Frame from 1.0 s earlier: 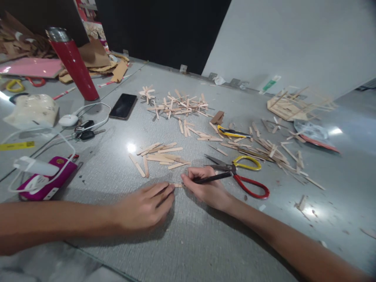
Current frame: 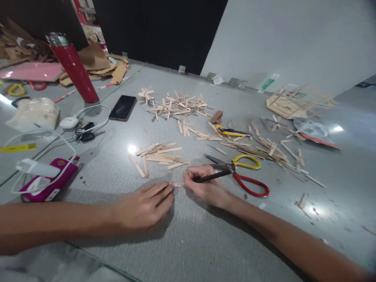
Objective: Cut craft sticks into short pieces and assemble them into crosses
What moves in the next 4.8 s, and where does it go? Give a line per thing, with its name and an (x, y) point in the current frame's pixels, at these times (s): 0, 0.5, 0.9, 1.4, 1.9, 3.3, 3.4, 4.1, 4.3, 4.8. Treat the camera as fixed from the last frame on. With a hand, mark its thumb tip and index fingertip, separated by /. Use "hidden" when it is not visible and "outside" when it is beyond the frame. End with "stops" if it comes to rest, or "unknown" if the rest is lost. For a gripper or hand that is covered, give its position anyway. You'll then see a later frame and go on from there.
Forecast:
black pen: (212, 176) (211, 178) (212, 175) (217, 164) (219, 164) (219, 171) (215, 174) (261, 163) (272, 161) (272, 161)
yellow utility knife: (233, 132) (233, 132) (233, 132) (233, 132) (233, 132) (233, 132) (233, 132) (233, 132) (234, 132) (259, 120)
left hand: (166, 206)/(173, 196) (166, 205)/(174, 195) (166, 207)/(173, 196) (172, 224)/(174, 214) (171, 224)/(175, 212) (159, 263)/(151, 255) (160, 254)/(155, 250) (164, 200)/(173, 197) stops
right hand: (182, 176)/(197, 187) (180, 176)/(197, 187) (180, 176)/(197, 186) (185, 164)/(200, 174) (184, 164)/(198, 175) (182, 166)/(183, 169) (184, 165)/(182, 166) (248, 137)/(240, 127) (244, 137)/(235, 131) (255, 127)/(254, 123)

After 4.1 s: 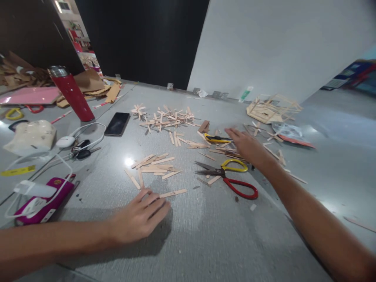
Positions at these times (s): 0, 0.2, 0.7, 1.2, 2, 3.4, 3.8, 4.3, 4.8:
black pen: (241, 167) (251, 164) stops
yellow utility knife: (219, 139) (221, 140) (237, 129) (246, 160) (213, 216) (212, 207) (211, 207) (209, 211) (210, 216)
wooden craft stick: (173, 193) (173, 193) (174, 197) (178, 208) (176, 210) (178, 203) stops
left hand: (160, 211)/(168, 207) (161, 211)/(168, 207) (162, 209)/(169, 206) (162, 208)/(171, 201) (166, 232)/(176, 210) (166, 225)/(180, 204) (167, 224)/(180, 203) (167, 227)/(181, 203) (165, 229)/(182, 209)
right hand: (234, 144)/(226, 135) (231, 143)/(223, 139) (237, 134)/(236, 131) (211, 153)/(207, 156) (183, 200)/(180, 205) (180, 193)/(186, 205) stops

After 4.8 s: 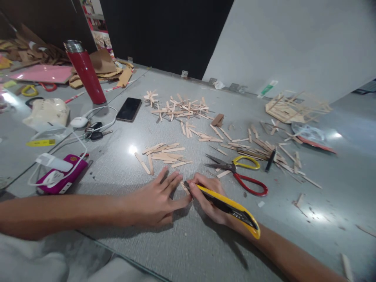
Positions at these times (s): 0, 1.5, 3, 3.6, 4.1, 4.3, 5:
yellow utility knife: (226, 204) (225, 201) (226, 199) (224, 196) (225, 203) (226, 204) (227, 201)

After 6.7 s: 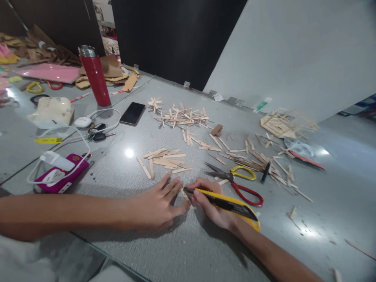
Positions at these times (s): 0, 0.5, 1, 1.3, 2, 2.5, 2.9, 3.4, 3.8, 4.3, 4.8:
yellow utility knife: (226, 204) (226, 207) (226, 218) (228, 217) (228, 211) (225, 214) (227, 218) (231, 214) (229, 211) (226, 214) (228, 211)
left hand: (174, 220)/(189, 201) (173, 220)/(188, 202) (172, 216)/(188, 199) (171, 213)/(187, 199) (173, 216)/(189, 198) (173, 217)/(189, 198) (173, 214)/(188, 198) (174, 216)/(189, 199) (174, 216)/(189, 199) (174, 215)/(188, 198) (174, 207)/(184, 196)
right hand: (192, 189)/(190, 195) (190, 189)/(194, 201) (190, 193)/(195, 205) (191, 195)/(198, 207) (191, 190)/(195, 203) (189, 191)/(196, 205) (189, 194)/(197, 207) (193, 193)/(197, 206) (191, 191)/(193, 202) (187, 194)/(196, 205) (190, 192)/(193, 202)

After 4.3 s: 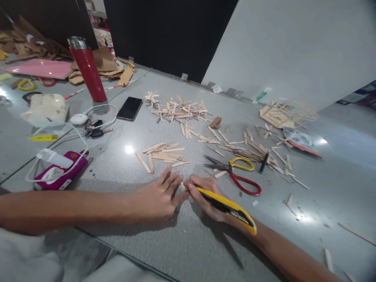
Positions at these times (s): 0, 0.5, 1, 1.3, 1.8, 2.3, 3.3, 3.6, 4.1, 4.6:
yellow utility knife: (224, 204) (226, 201) (210, 234) (198, 218) (195, 203) (201, 202) (212, 201) (213, 200) hidden hidden
wooden craft stick: (184, 188) (187, 192) (182, 184) (182, 179) (184, 177) (178, 185) (176, 185) (177, 187) (175, 185) (174, 184)
left hand: (174, 207)/(187, 190) (174, 199)/(184, 188) (177, 181)/(179, 177) (171, 180)/(175, 180) (170, 181)/(174, 181) (172, 177)/(162, 187) stops
right hand: (186, 187)/(195, 197) (189, 185)/(192, 194) (189, 204)/(181, 200) (195, 199)/(177, 193) (195, 205)/(183, 190) (205, 194)/(188, 182) (200, 194)/(191, 195) (199, 194)/(191, 197) (197, 194)/(192, 199) (191, 188)/(188, 197)

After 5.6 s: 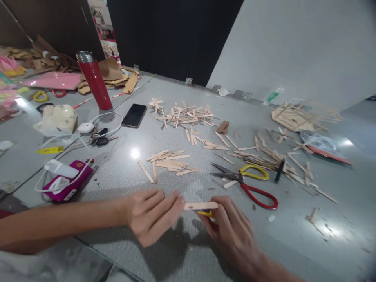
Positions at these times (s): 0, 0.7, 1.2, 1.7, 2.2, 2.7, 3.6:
yellow utility knife: (209, 216) (210, 202) (214, 196) (221, 208) (227, 200) (209, 204) (211, 211)
wooden craft stick: (197, 206) (184, 190) (183, 194) stops
left hand: (178, 212)/(182, 208) (172, 180)/(168, 195) (178, 185)/(170, 197) (177, 185)/(167, 198) (178, 187)/(168, 197) stops
right hand: (205, 206)/(203, 214) (207, 205)/(206, 195) (203, 194)/(207, 207) (216, 208)/(202, 200) (226, 198)/(218, 195) (206, 205)/(196, 203) (220, 218)/(199, 203)

